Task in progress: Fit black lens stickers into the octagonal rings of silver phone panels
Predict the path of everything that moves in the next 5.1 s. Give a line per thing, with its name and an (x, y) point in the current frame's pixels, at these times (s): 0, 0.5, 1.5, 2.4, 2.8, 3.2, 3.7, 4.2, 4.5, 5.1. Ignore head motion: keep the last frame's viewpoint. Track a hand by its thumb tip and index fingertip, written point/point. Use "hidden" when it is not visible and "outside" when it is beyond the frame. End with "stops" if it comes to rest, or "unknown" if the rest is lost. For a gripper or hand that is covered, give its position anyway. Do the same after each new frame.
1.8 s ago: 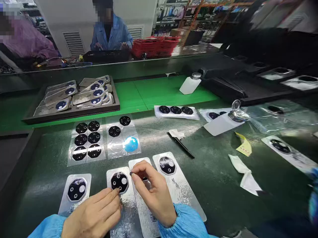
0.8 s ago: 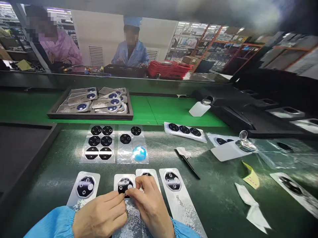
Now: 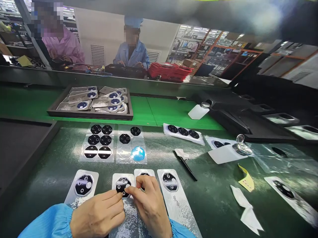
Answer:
small black putty piece: (125, 190) (125, 190) (122, 192) (144, 177) (143, 175) (141, 178) (139, 179) (130, 180) (119, 186) (118, 187)
left hand: (123, 211)/(120, 218) (123, 210)/(119, 218) (123, 210)/(119, 218) (118, 200)/(115, 208) (118, 200)/(116, 211) (119, 200)/(121, 206) (120, 198)/(121, 205) (119, 199)/(120, 205) (119, 200)/(116, 210) (118, 201)/(114, 209)
right hand: (136, 187)/(126, 191) (135, 187)/(126, 191) (133, 188)/(125, 192) (149, 174)/(146, 181) (144, 177)/(144, 175) (144, 179)/(142, 179) (142, 179)/(138, 180) (134, 182)/(130, 181) (128, 183)/(121, 187) (129, 183)/(121, 186)

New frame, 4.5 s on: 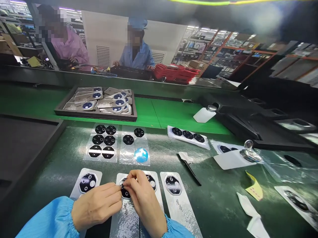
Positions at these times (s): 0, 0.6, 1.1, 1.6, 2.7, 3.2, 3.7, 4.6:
silver phone panel: (126, 209) (126, 209) (126, 209) (126, 209) (126, 209) (126, 209) (123, 207) (130, 203)
small black putty piece: (122, 186) (121, 187) (123, 185) (123, 185) hidden hidden (216, 185) (205, 188)

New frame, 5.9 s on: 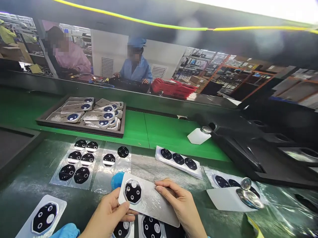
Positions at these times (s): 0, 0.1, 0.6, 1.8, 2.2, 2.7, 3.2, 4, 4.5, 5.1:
silver phone panel: (148, 200) (148, 200) (148, 199) (140, 184) (130, 169) (129, 168) (130, 163) (132, 166) (129, 166) (134, 171)
black tool with white cloth tip: (174, 204) (174, 204) (174, 204) (174, 204) (170, 190) (174, 188) (142, 199) (127, 199) stops
left hand: (135, 199)/(138, 193) (136, 200)/(138, 194) (136, 202)/(140, 196) (130, 194)/(130, 186) (122, 184)/(121, 174) (119, 184)/(119, 174) (114, 187)/(115, 173) (114, 186)/(118, 178) (112, 185)/(116, 179) (117, 191)/(119, 181)
right hand: (157, 186)/(155, 186) (157, 186)/(155, 186) (157, 185)/(155, 185) (192, 186)/(187, 179) (174, 196)/(170, 185) (177, 188)/(173, 185) (149, 203)/(141, 193) (131, 204)/(127, 194) (132, 201)/(126, 194) (126, 205)/(127, 203)

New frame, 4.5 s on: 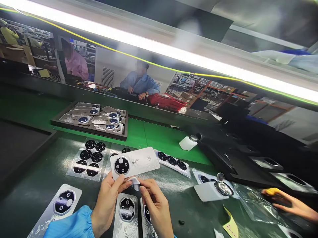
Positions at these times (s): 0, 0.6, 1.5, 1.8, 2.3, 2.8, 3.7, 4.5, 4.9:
silver phone panel: (135, 163) (139, 167) (131, 160) (136, 164) (139, 168) (141, 169) (137, 173) stops
black tool with white cloth tip: (136, 184) (135, 187) (147, 197) (242, 193) (233, 187) (235, 186) (138, 182) (135, 181) (135, 181)
left hand: (127, 172)/(128, 170) (131, 177)/(130, 171) (128, 171)/(126, 166) (131, 172)/(127, 171) (132, 177)/(130, 173) (132, 178)/(132, 175) (133, 181)/(133, 177) (130, 182)/(132, 178) (129, 183)/(132, 182)
right hand: (141, 186)/(135, 182) (136, 189)/(135, 190) (148, 197)/(141, 193) (246, 195)/(238, 191) (277, 201)/(276, 192) (225, 188)/(220, 185) (144, 186)/(137, 180) (141, 188)/(135, 180) (140, 188)/(134, 181)

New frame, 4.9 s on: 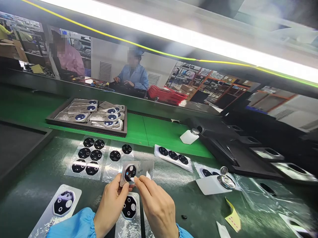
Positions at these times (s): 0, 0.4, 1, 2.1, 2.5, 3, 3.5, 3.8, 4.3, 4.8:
silver phone panel: (138, 172) (137, 172) (137, 172) (138, 172) (138, 172) (138, 172) (138, 172) (138, 172) (113, 149) (92, 215)
black tool with white cloth tip: (136, 180) (135, 180) (136, 179) (148, 184) (149, 184) (149, 183) (149, 183) (150, 182) (183, 178) (182, 179)
left hand: (130, 182)/(133, 180) (130, 182)/(131, 186) (130, 182)/(131, 183) (131, 178)/(131, 175) (132, 178)/(131, 176) (132, 178)/(131, 176) (131, 179)/(131, 176) (131, 178)/(131, 176) (104, 159)/(102, 153) (91, 194)/(92, 178)
right hand: (141, 187)/(135, 179) (140, 187)/(135, 179) (141, 186)/(135, 178) (149, 183)/(142, 178) (149, 181)/(143, 178) (149, 182)/(143, 177) (150, 181)/(144, 176) (151, 181)/(145, 175) (178, 175)/(175, 170) (178, 175)/(175, 170)

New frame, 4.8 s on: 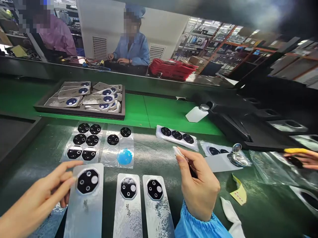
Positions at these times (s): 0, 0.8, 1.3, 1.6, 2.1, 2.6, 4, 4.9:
silver phone panel: (85, 202) (100, 201) stops
black tool with white cloth tip: (184, 160) (160, 155) stops
left hand: (82, 182)/(86, 165) (96, 177)/(101, 168) stops
right hand: (179, 157)/(176, 151) (157, 152)/(154, 153) stops

